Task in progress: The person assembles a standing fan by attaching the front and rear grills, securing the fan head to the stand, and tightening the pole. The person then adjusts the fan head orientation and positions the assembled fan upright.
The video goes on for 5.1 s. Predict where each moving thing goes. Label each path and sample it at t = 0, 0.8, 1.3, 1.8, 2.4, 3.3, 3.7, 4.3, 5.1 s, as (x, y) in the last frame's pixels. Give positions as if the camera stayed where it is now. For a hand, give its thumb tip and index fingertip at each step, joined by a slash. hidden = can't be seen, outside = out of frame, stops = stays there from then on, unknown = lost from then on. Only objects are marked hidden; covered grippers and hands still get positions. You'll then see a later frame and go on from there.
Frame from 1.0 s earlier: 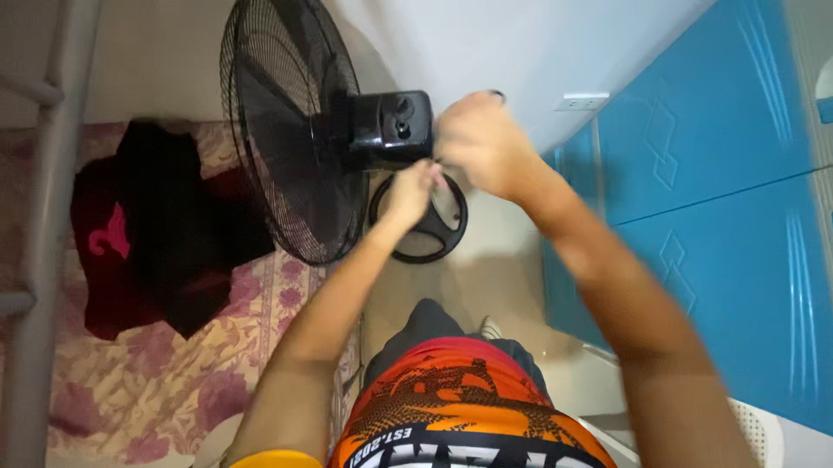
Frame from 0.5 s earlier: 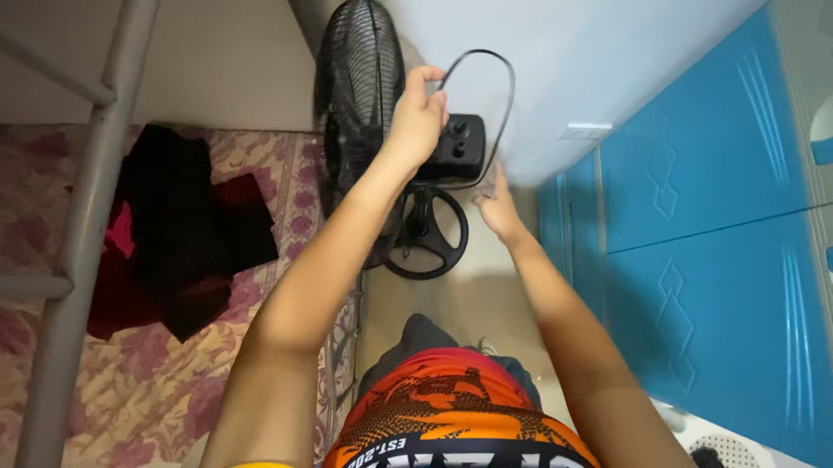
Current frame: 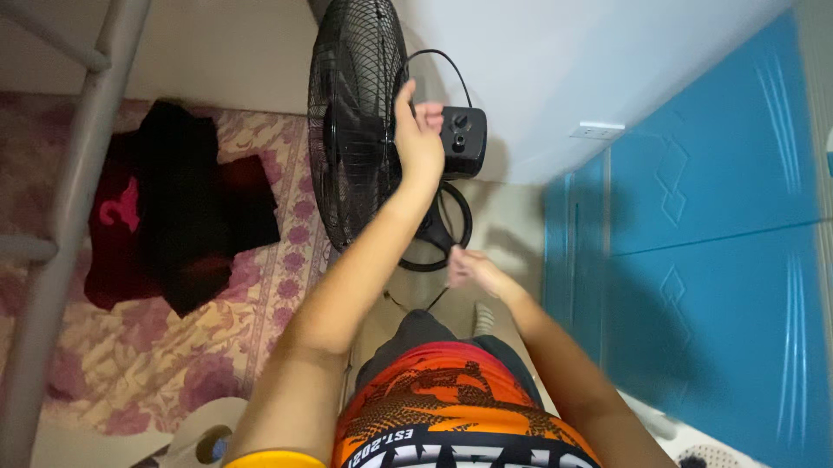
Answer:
black standing fan: (380, 143) (380, 143) (371, 140) (378, 139) (373, 164) (428, 190) (434, 190) (434, 181) (450, 195)
black power cord: (453, 72) (427, 130) (403, 143) (422, 125) (444, 171) hidden hidden hidden hidden
left hand: (428, 119)/(415, 84) (446, 193)/(444, 180) (421, 175)/(412, 175) (280, 193)/(280, 185) (362, 256)/(356, 235) (286, 161)/(300, 154) (287, 162)/(302, 160) (287, 159)/(301, 152) (312, 192)/(315, 183)
right hand: (454, 249)/(457, 270) (444, 97)/(435, 101) (401, 136)/(419, 145) (439, 125)/(439, 131) (373, 258)/(418, 205) (585, 201)/(551, 187) (585, 166)/(563, 162) (585, 164)/(560, 160) (589, 214)/(570, 198)

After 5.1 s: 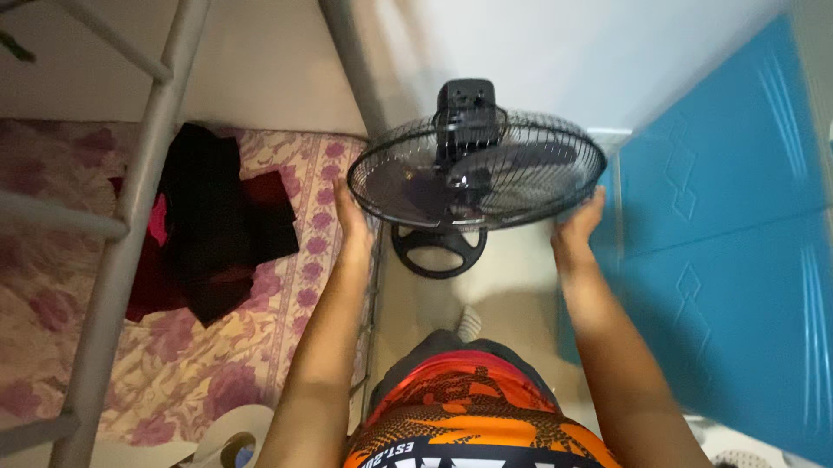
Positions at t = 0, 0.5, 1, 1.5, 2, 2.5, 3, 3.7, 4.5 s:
black standing fan: (466, 179) (486, 176) stops
left hand: (339, 178)/(339, 173) (408, 245)/(401, 231) (460, 292)/(453, 271) (462, 304)/(473, 296) (459, 301)/(470, 305) (457, 300)/(468, 305) (458, 297)/(469, 300) stops
right hand: (601, 187)/(581, 175) (590, 245)/(586, 238) (600, 283)/(594, 263) (593, 289)/(583, 284) (587, 284)/(576, 283) (586, 284)/(575, 282) (587, 282)/(576, 280) (589, 282)/(578, 281) (780, 243)/(726, 240)

